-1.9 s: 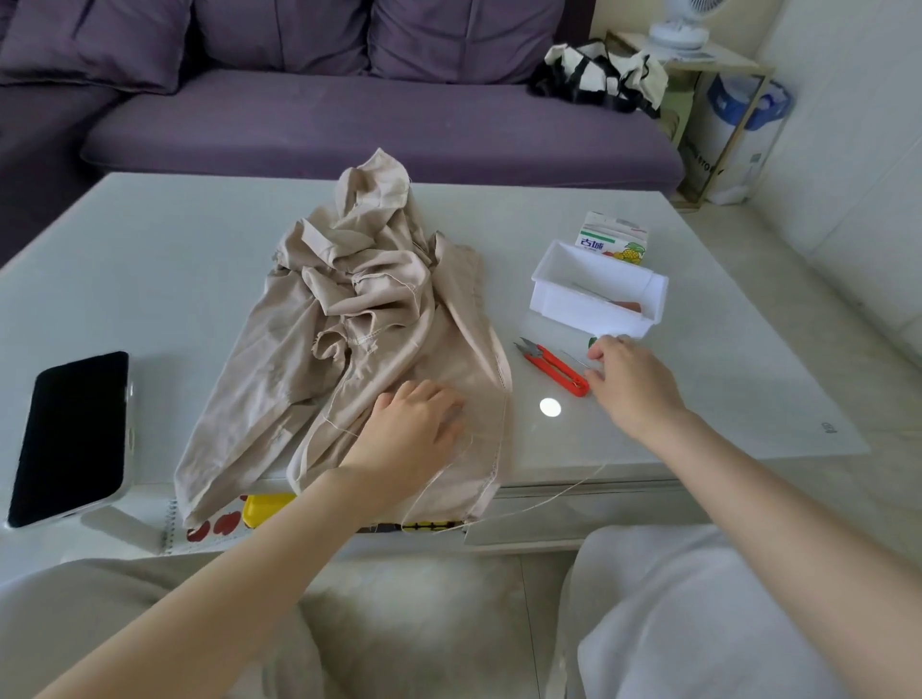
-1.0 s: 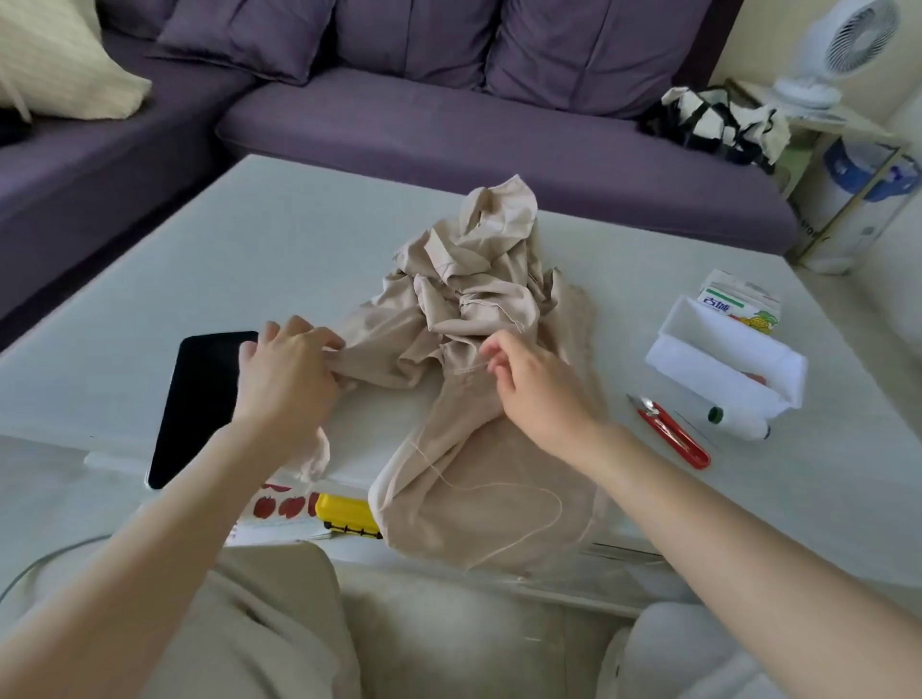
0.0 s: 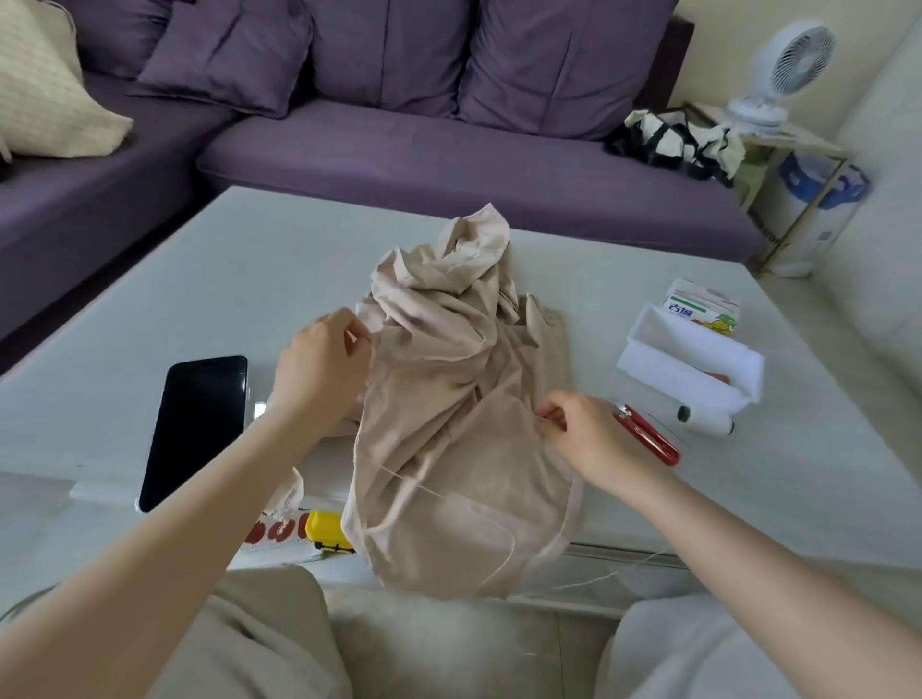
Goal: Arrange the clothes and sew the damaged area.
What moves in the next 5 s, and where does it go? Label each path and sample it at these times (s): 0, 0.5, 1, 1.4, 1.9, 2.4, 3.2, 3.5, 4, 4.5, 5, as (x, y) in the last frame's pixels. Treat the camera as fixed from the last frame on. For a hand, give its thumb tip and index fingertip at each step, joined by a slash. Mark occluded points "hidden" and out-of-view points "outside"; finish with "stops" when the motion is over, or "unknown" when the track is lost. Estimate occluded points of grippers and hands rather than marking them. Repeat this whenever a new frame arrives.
beige garment: (455, 396) (437, 385) (426, 382) (432, 376) (430, 373) (438, 300) (415, 314) (411, 317) (423, 325) (429, 329) (446, 318)
left hand: (353, 336)/(361, 338) (338, 403)/(335, 373) (315, 394)/(329, 373) (431, 368)/(413, 355) (443, 384)/(414, 364) (331, 243)/(351, 245) (459, 382)/(445, 326) (505, 376)/(493, 364) (461, 381)/(470, 376) (495, 392)/(493, 377) (424, 377)/(450, 363)
right hand: (541, 419)/(535, 420) (457, 379)/(448, 335) (491, 282)/(487, 283) (514, 314)/(477, 281) (449, 287)/(447, 286) (558, 224)/(551, 238) (536, 360)/(544, 358) (523, 382)/(523, 376) (539, 364)/(538, 360) (540, 385)/(548, 377) (571, 359)/(577, 362)

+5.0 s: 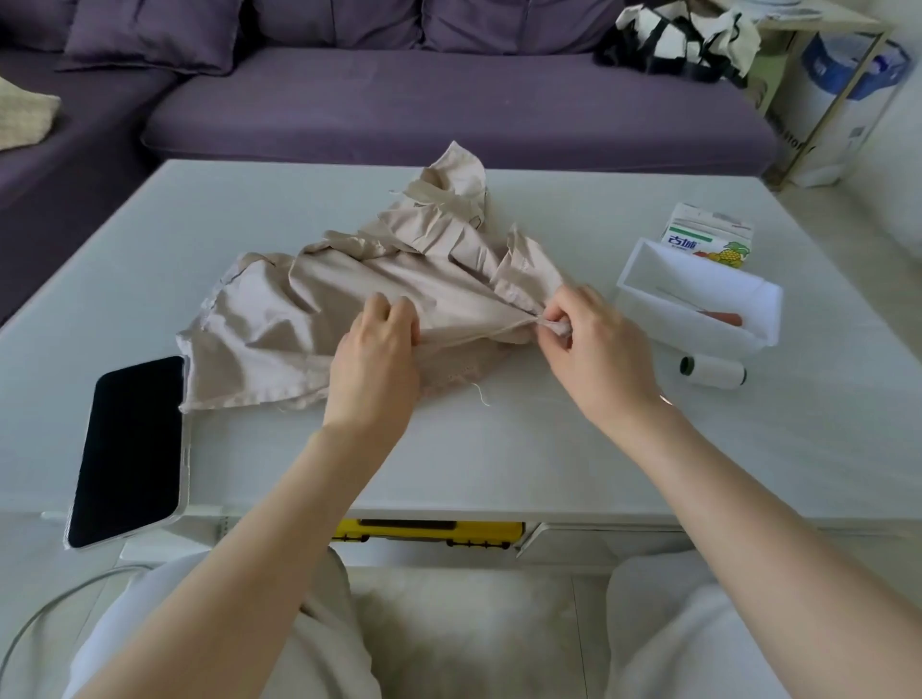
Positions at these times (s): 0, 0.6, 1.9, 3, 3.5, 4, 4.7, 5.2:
beige garment: (392, 288) (398, 307) (373, 321) (392, 316) stops
left hand: (377, 359)/(404, 340) (393, 377)/(415, 351) (449, 365)/(452, 350) (458, 344)/(466, 355) (477, 372)/(467, 392) (465, 374)/(471, 382) (401, 380)/(397, 400) (389, 388)/(383, 396)
right hand: (546, 320)/(554, 323) (479, 368)/(475, 354) (534, 385)/(530, 345) (544, 340)/(561, 340) (556, 327)/(571, 331) (533, 366)/(508, 321) (518, 360)/(515, 362) (516, 370)/(516, 367)

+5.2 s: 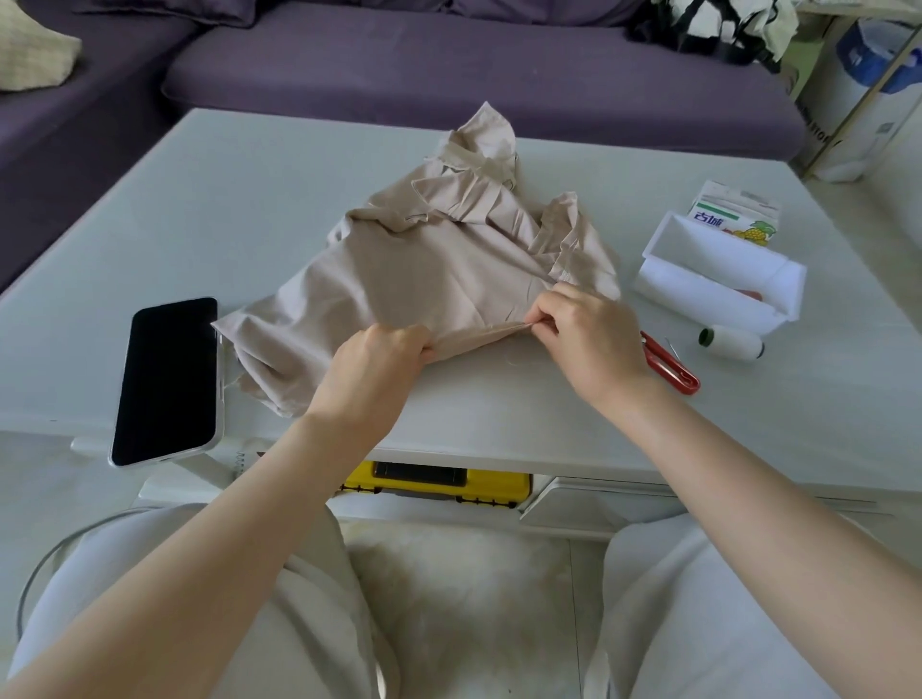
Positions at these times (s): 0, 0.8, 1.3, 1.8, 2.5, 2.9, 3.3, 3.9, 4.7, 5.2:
beige garment: (429, 271) (426, 259) (410, 261) (415, 261) (417, 264) (420, 264) (417, 269) (407, 268) (418, 264) (396, 262)
left hand: (419, 337)/(412, 345) (334, 338)/(349, 347) (286, 342)/(310, 345) (355, 402)/(318, 369) (331, 369)/(327, 391) (331, 376)/(329, 389) (259, 368)/(264, 366) (223, 349)/(259, 368) (276, 360)/(274, 361) (222, 314)/(191, 312)
right hand: (540, 330)/(541, 327) (449, 311)/(431, 320) (447, 290)/(444, 311) (454, 283)/(451, 305) (479, 316)/(462, 321) (351, 390)/(320, 327) (332, 379)/(343, 370) (327, 356)/(352, 367) (316, 346)/(297, 336) (253, 332)/(253, 338)

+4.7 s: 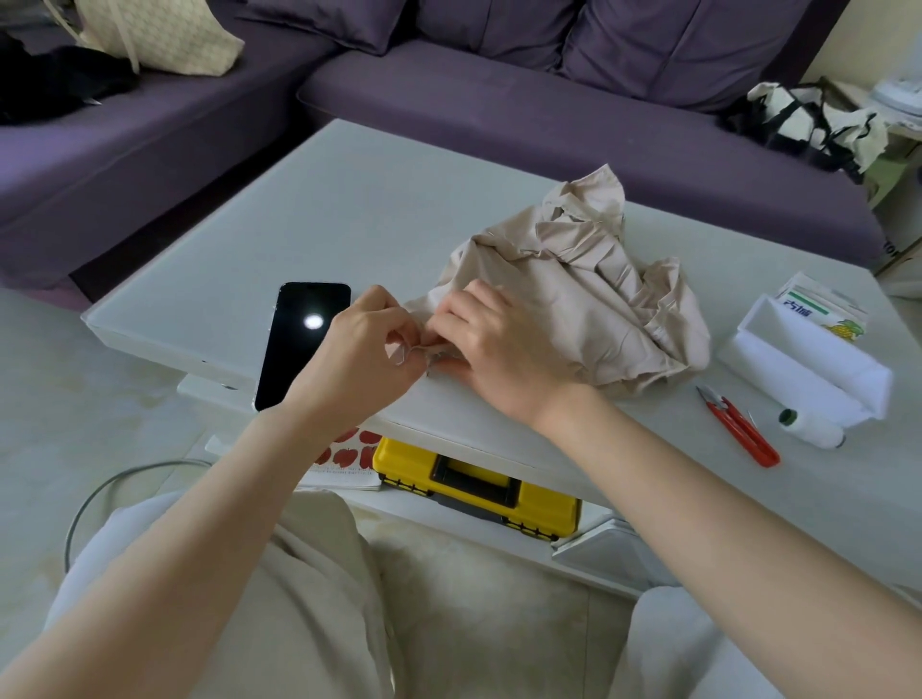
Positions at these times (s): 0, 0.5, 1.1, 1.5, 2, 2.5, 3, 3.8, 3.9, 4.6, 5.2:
beige garment: (559, 295) (554, 291) (554, 289) (555, 290) (557, 294) (546, 297) (552, 297) (548, 300) (549, 301) (543, 302) (518, 309)
left hand: (414, 351)/(417, 352) (389, 303)/(374, 296) (386, 309)/(388, 293) (420, 335)/(426, 318) (383, 295)/(391, 295) (361, 268)/(371, 282) (362, 287)/(376, 294) (362, 303)/(369, 299) (361, 308)/(370, 304) (334, 308)/(344, 298) (385, 371)/(411, 355)
right hand: (446, 346)/(437, 334) (417, 323)/(413, 329) (415, 284)/(424, 296) (428, 291)/(417, 292) (423, 350)/(454, 276) (475, 362)/(502, 369) (444, 361)/(448, 332) (392, 364)/(420, 299) (403, 351)/(412, 309) (402, 367)/(398, 357) (537, 380)/(532, 353)

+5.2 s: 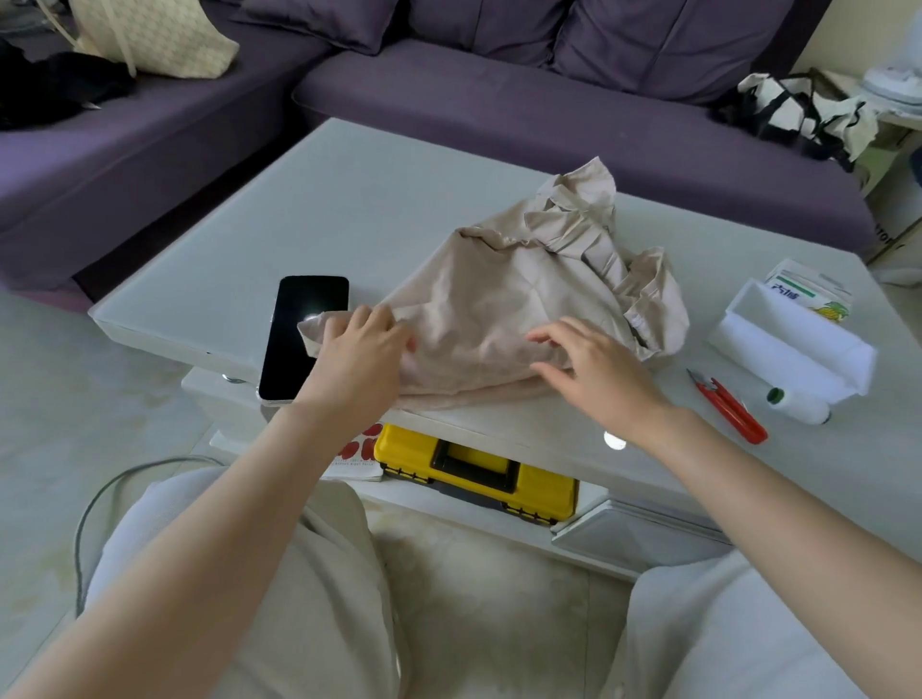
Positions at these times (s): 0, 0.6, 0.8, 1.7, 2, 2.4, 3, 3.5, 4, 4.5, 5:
beige garment: (511, 295) (506, 301) (509, 299) (507, 302) (507, 301) (507, 303) (501, 306) (497, 312) (506, 313) stops
sewing needle with thread: hidden hidden hidden hidden hidden hidden hidden hidden (771, 401) (774, 400) (811, 336)
left hand: (385, 359)/(410, 342) (515, 351)/(509, 357) (525, 365)/(519, 373) (537, 383)/(552, 369) (551, 379)/(541, 375) (585, 347)/(575, 338) (611, 366)/(593, 356) (618, 345)/(613, 349) (629, 346)/(627, 340) (628, 352)/(626, 349) (634, 355)/(634, 349)
right hand: (532, 363)/(526, 338) (593, 365)/(595, 362) (591, 381)/(588, 357) (635, 394)/(603, 365) (627, 376)/(623, 370) (648, 348)/(638, 343) (654, 345)/(649, 341) (744, 357)/(735, 346) (758, 391)/(761, 417) (773, 412)/(780, 424) (754, 346)/(749, 355)

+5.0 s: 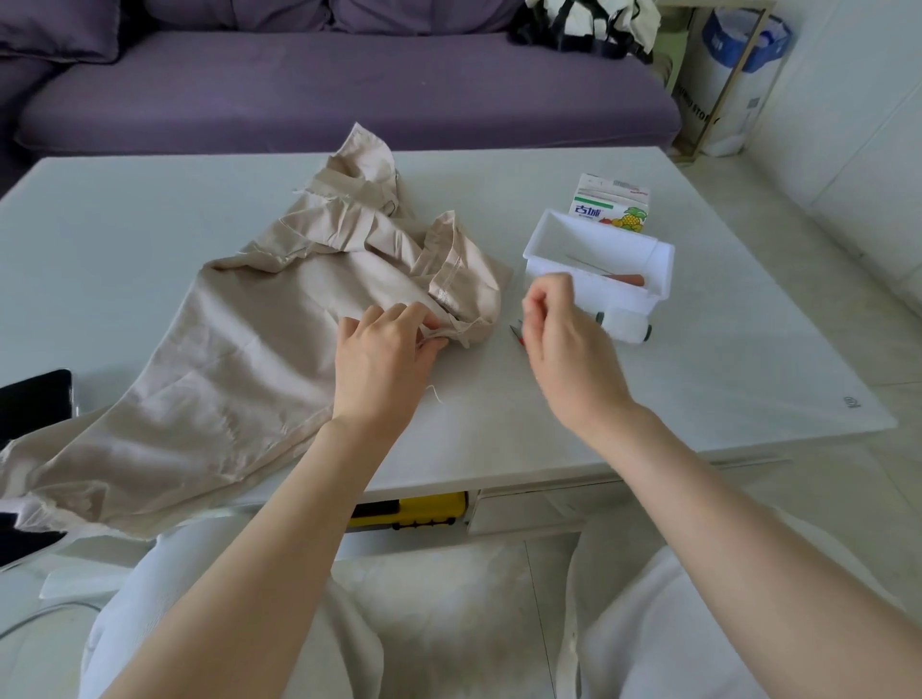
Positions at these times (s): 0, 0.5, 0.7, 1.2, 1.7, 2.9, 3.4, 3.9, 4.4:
sewing needle with thread: (530, 288) (460, 335) (457, 341) (459, 339) (459, 337) (454, 319) (445, 319) (484, 246) (570, 209)
left hand: (433, 339)/(430, 333) (415, 335)/(415, 336) (416, 327)/(412, 334) (418, 341)/(420, 341) (431, 350)/(433, 350) (433, 329)/(445, 324) (424, 336)/(434, 339) (447, 365)/(449, 375) (492, 373)/(503, 383)
right hand: (527, 296)/(532, 305) (480, 347)/(458, 324) (475, 354)/(463, 342) (474, 353)/(467, 341) (462, 339)/(460, 336) (465, 293)/(471, 291) (441, 308)/(442, 332) (489, 223)/(481, 237) (567, 221)/(551, 234)

